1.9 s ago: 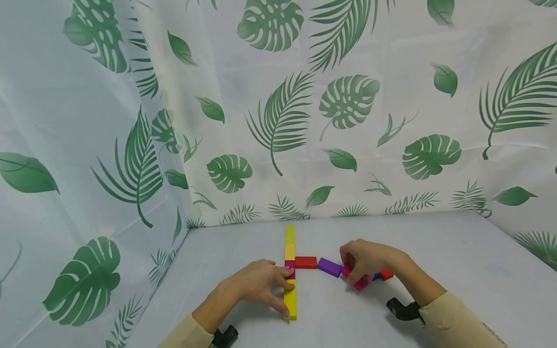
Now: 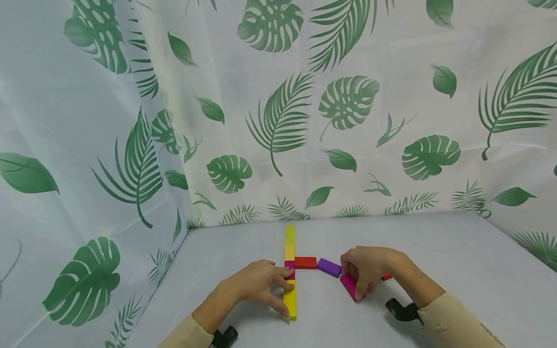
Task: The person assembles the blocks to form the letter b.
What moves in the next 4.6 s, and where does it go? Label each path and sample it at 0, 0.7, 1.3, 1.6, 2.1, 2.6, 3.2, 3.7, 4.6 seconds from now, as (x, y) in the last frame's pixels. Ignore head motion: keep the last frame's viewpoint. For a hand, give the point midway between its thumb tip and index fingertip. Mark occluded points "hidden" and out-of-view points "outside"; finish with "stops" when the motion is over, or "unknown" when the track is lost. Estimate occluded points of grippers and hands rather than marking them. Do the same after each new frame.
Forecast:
right hand: (360, 285) (358, 286) (358, 285) (357, 285) (356, 286) (354, 284) (354, 266) (364, 262) (371, 270)

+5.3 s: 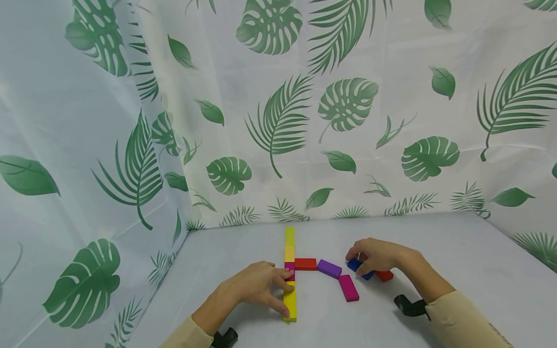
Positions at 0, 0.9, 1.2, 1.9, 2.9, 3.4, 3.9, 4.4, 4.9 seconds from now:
blue block: (360, 269) (358, 264) (353, 264) (348, 267) (341, 279) (341, 289) (341, 295) (340, 301) (342, 306)
right hand: (361, 268) (355, 262) (352, 261) (345, 265) (339, 279) (339, 288) (338, 296) (338, 301) (339, 307)

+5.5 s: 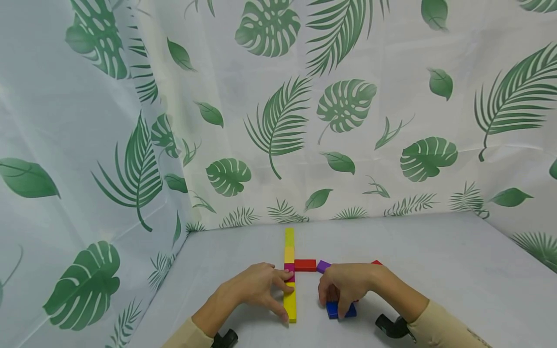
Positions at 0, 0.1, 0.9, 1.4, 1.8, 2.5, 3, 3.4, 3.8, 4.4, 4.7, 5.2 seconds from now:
right hand: (340, 310) (340, 310) (340, 311) (343, 313) (342, 314) (336, 303) (333, 273) (343, 261) (351, 254) (362, 252) (367, 255) (374, 262)

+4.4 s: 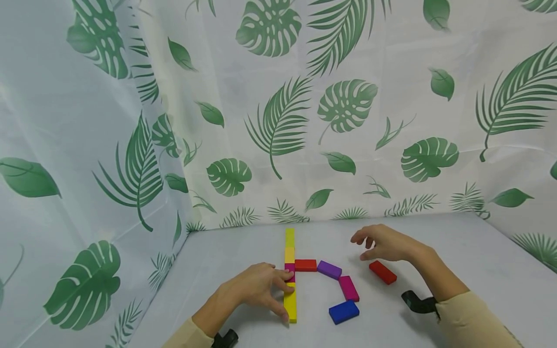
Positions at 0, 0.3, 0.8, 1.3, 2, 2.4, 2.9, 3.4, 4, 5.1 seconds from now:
red block: (383, 272) (383, 272) (383, 272) (383, 272) (383, 273) (382, 272) (382, 271) (378, 268) (369, 264) (335, 264)
right hand: (363, 252) (367, 255) (375, 262) (379, 268) (382, 272) (380, 272) (381, 273) (379, 267) (371, 263) (337, 263)

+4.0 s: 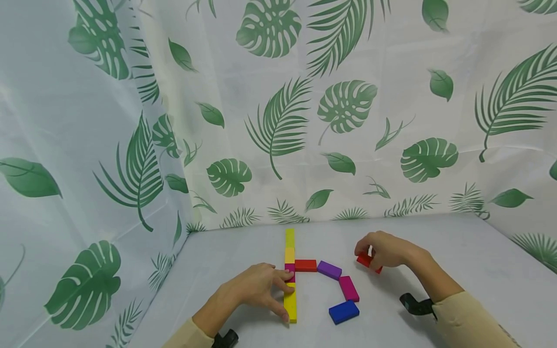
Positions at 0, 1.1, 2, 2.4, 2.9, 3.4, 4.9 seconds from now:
red block: (369, 263) (335, 263) (322, 272) (319, 278) (315, 282) (313, 291) (310, 307)
right hand: (371, 263) (337, 263) (325, 272) (322, 275) (318, 280) (315, 289) (312, 306)

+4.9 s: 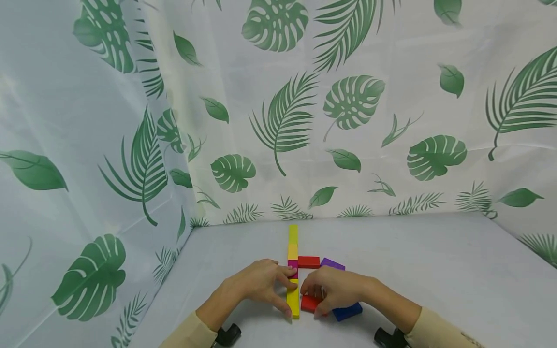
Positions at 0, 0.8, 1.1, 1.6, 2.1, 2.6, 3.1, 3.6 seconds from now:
right hand: (315, 304) (314, 305) (315, 306) (347, 304) (349, 310) (346, 311) (345, 310) (337, 281)

